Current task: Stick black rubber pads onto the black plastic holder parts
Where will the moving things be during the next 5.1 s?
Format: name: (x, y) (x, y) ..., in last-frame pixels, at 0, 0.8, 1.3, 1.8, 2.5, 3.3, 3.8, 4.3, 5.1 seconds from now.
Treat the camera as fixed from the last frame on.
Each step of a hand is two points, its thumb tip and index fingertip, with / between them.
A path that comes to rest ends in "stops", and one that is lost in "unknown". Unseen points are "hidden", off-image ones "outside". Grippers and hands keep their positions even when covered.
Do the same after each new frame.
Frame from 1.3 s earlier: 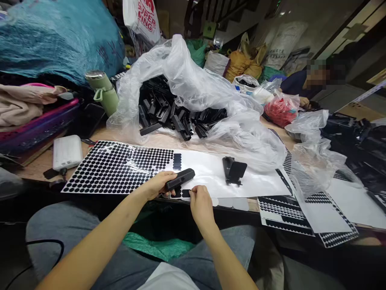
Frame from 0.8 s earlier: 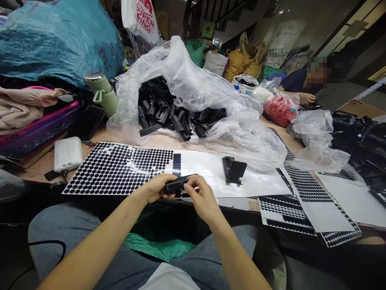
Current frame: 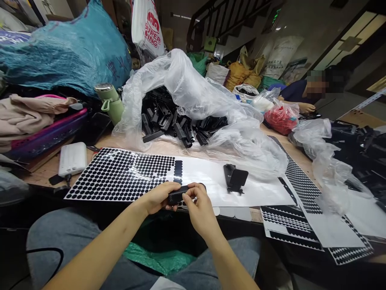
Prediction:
black plastic holder part: (180, 195) (182, 211) hidden hidden hidden hidden hidden hidden hidden
black plastic holder part: (153, 136) (153, 136) (153, 136) (167, 166) (171, 182) (182, 188) (185, 188) (193, 194) (187, 208)
left hand: (183, 185)/(182, 191) (181, 195)/(180, 206) (155, 142)/(152, 137) (166, 173)/(170, 163) (173, 188)/(177, 179) (179, 194)/(181, 183) (179, 194)/(182, 183) unknown
right hand: (187, 194)/(185, 199) (189, 201)/(194, 195) (175, 193)/(172, 193) (177, 174)/(175, 178) (179, 180)/(178, 183) (192, 204)/(193, 204) (194, 203)/(190, 205) (208, 187)/(208, 188) (203, 202)/(202, 206)

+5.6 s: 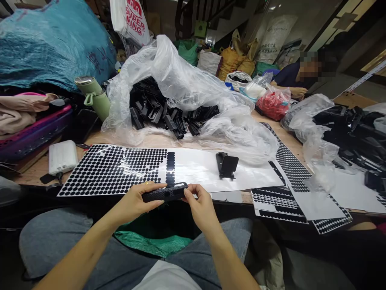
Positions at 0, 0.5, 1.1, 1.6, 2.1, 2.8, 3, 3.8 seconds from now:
black plastic holder part: (165, 193) (166, 203) hidden hidden hidden hidden hidden hidden
black plastic holder part: hidden hidden (170, 123) (152, 154) (152, 160) (155, 156) (146, 155) (154, 178)
left hand: (162, 200)/(167, 185) (162, 204)/(168, 187) (173, 131)/(165, 121) (150, 162)/(149, 147) (154, 163)/(156, 154) (152, 160)/(153, 151) (142, 160)/(143, 150) (151, 184)/(155, 172)
right hand: (187, 189)/(186, 192) (179, 196)/(184, 191) (173, 202)/(172, 199) (161, 161)/(160, 161) (161, 154)/(161, 157) (171, 150)/(171, 150) (174, 155)/(176, 155) (171, 152)/(170, 154)

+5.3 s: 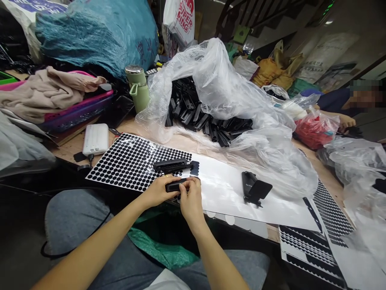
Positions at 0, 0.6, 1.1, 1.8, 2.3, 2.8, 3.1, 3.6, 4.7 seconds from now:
black plastic holder part: (177, 185) (182, 197) hidden hidden hidden hidden hidden hidden hidden
black plastic holder part: (175, 168) (175, 168) (175, 168) (178, 167) (174, 166) (172, 169) (172, 167) (190, 189) (193, 189)
left hand: (179, 191)/(183, 179) (181, 206)/(186, 191) unknown
right hand: (184, 184)/(182, 188) (202, 185)/(209, 184) (128, 198)/(100, 196) (200, 156)/(200, 154) (192, 155)/(189, 155) (199, 163)/(200, 165) (204, 172)/(206, 175) (201, 188)/(201, 191) (198, 163)/(200, 161)

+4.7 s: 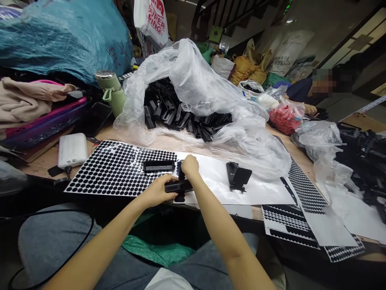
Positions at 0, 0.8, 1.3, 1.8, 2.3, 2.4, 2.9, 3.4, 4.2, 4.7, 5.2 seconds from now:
black plastic holder part: (179, 186) (179, 187) (174, 189) (172, 189) (173, 189) (176, 188) (182, 185) (195, 188) stops
black plastic holder part: (159, 166) (159, 166) (159, 166) (159, 166) (159, 166) (159, 166) (159, 166) (160, 161) (155, 194) (162, 205) (164, 207)
black rubber pad: hidden hidden hidden hidden hidden hidden hidden (207, 181) (184, 182) (180, 194) (181, 196)
left hand: (176, 193)/(180, 181) (178, 193)/(179, 182) (176, 195)/(180, 182) (176, 196)/(180, 182) (176, 195)/(180, 182) (175, 194)/(180, 181) (172, 190)/(182, 179) (162, 167)/(163, 166) (163, 179)/(166, 191) (171, 192)/(171, 200) (174, 195)/(173, 203)
right hand: (183, 161)/(185, 159) (188, 172)/(188, 175) (180, 187)/(181, 191) (179, 186)/(178, 190) (180, 186)/(179, 188) (182, 185)/(184, 184) (177, 196)/(173, 198) (213, 185)/(212, 188) (190, 186)/(191, 194) (186, 196)/(188, 204) (187, 199)/(189, 204)

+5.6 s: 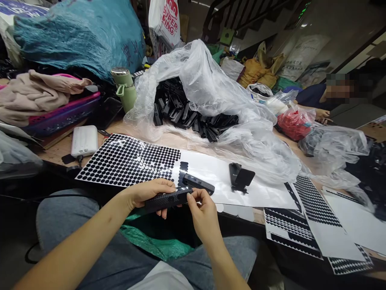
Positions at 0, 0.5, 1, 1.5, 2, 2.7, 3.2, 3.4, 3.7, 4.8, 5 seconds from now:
black plastic holder part: (168, 200) (155, 196) (152, 191) (154, 196) (181, 227) hidden hidden hidden hidden hidden hidden
black plastic holder part: hidden hidden hidden hidden hidden hidden (188, 113) (178, 125) (168, 154) (175, 176) (175, 176)
left hand: (179, 190)/(176, 197) (163, 184)/(164, 194) (164, 177)/(161, 186) (167, 182)/(163, 190) (188, 225)/(183, 230) (201, 135)/(203, 130) (190, 125)/(190, 124) (178, 128)/(176, 130) (166, 151)/(167, 152) (179, 180)/(179, 172) (179, 180)/(180, 172)
right hand: (189, 195)/(190, 200) (178, 157)/(178, 159) (164, 184)/(164, 189) (165, 190)/(164, 195) (198, 193)/(205, 184) (211, 139)/(214, 137) (195, 148)/(198, 138) (195, 174)/(200, 161) (193, 171)/(200, 159) (187, 173)/(185, 175) (186, 173)/(185, 176)

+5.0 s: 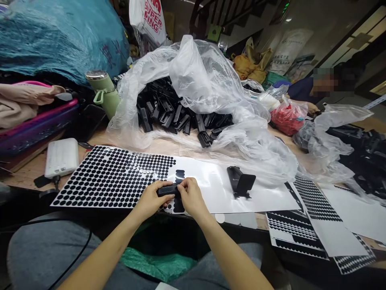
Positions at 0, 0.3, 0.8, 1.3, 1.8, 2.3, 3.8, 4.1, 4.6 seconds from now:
left hand: (174, 194)/(174, 184) (174, 195)/(174, 185) (174, 195)/(175, 184) (174, 195)/(175, 184) (171, 197)/(174, 185) (172, 198)/(174, 185) (171, 182)/(169, 173) (169, 189)/(166, 179) (166, 192)/(164, 180)
right hand: (181, 185)/(180, 188) (181, 186)/(179, 190) (183, 170)/(184, 168) (184, 170)/(182, 171) (175, 190)/(174, 195) (175, 191)/(173, 196) (179, 183)/(172, 169) (176, 161)/(175, 155) (171, 166)/(172, 168)

